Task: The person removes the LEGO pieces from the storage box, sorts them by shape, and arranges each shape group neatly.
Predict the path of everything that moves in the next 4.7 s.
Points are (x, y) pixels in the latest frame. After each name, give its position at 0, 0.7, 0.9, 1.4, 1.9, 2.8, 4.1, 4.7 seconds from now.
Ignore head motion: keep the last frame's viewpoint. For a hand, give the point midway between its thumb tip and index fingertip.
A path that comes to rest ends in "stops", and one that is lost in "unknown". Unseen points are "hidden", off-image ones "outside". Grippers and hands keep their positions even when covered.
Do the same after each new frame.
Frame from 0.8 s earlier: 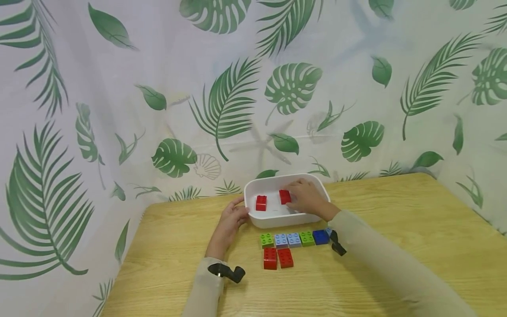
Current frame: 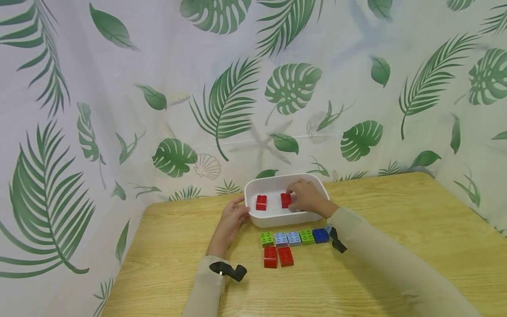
red curved LEGO brick: (286, 200) (287, 203) (286, 198) (288, 206) (300, 237) (300, 253) stops
right hand: (293, 198) (292, 200) (291, 197) (294, 203) (304, 232) (304, 247) (301, 238) (280, 201)

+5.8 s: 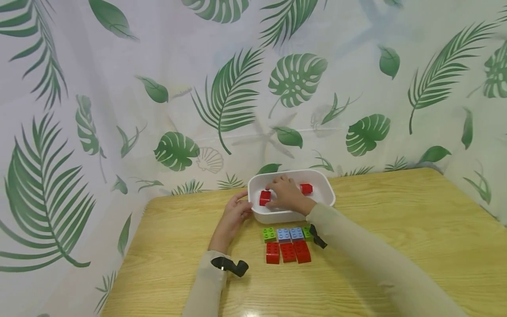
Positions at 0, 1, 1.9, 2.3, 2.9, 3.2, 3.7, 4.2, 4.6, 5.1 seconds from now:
red curved LEGO brick: (265, 198) (268, 197) (272, 190) (285, 192) (310, 222) (317, 235) (316, 247) stops
right hand: (273, 194) (274, 194) (280, 185) (292, 187) (317, 215) (321, 225) (320, 234) (319, 236) (320, 237) (323, 238)

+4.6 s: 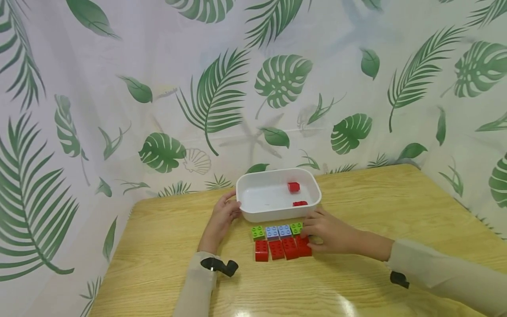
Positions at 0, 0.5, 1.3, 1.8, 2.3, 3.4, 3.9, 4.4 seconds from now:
right hand: (308, 234) (311, 235) (303, 204) (298, 188) (299, 184) (296, 184) (296, 183) (295, 180)

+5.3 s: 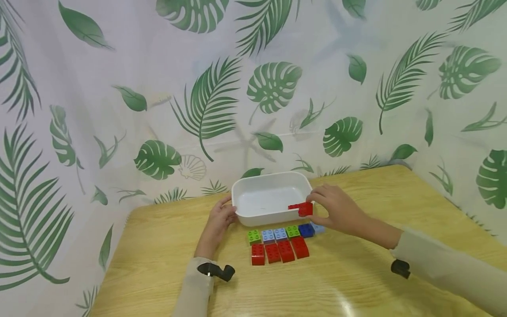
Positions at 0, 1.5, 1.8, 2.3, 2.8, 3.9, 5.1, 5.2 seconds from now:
red curved LEGO brick: (305, 209) (318, 244) stops
right hand: (311, 207) (325, 243) (320, 242) (319, 241) (321, 242) (307, 200) (295, 200) (294, 199)

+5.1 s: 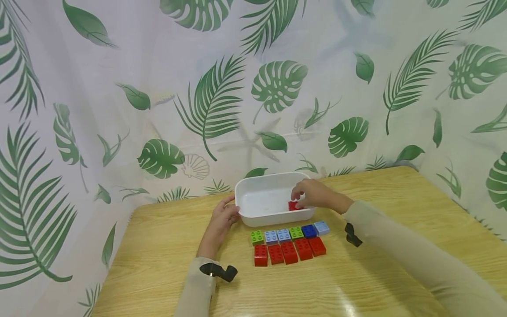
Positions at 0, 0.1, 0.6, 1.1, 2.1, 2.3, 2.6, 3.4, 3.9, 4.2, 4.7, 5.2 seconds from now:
red curved LEGO brick: (295, 206) (295, 205) (293, 203) (292, 202) (292, 202) (293, 202) (293, 202) (292, 202) (291, 199) (291, 198) (291, 192) (299, 187)
right hand: (298, 201) (298, 199) (296, 197) (296, 198) (295, 198) (296, 197) (296, 198) (294, 199) (294, 197) (293, 195) (293, 190) (301, 187)

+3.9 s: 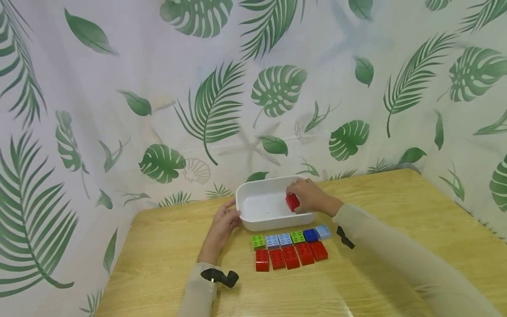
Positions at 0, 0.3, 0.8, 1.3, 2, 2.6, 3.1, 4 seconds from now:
red curved LEGO brick: (292, 203) (292, 201) (292, 195) (300, 191) (323, 218) (334, 244) stops
right hand: (295, 200) (294, 199) (294, 193) (302, 190) (322, 215) (333, 238) stops

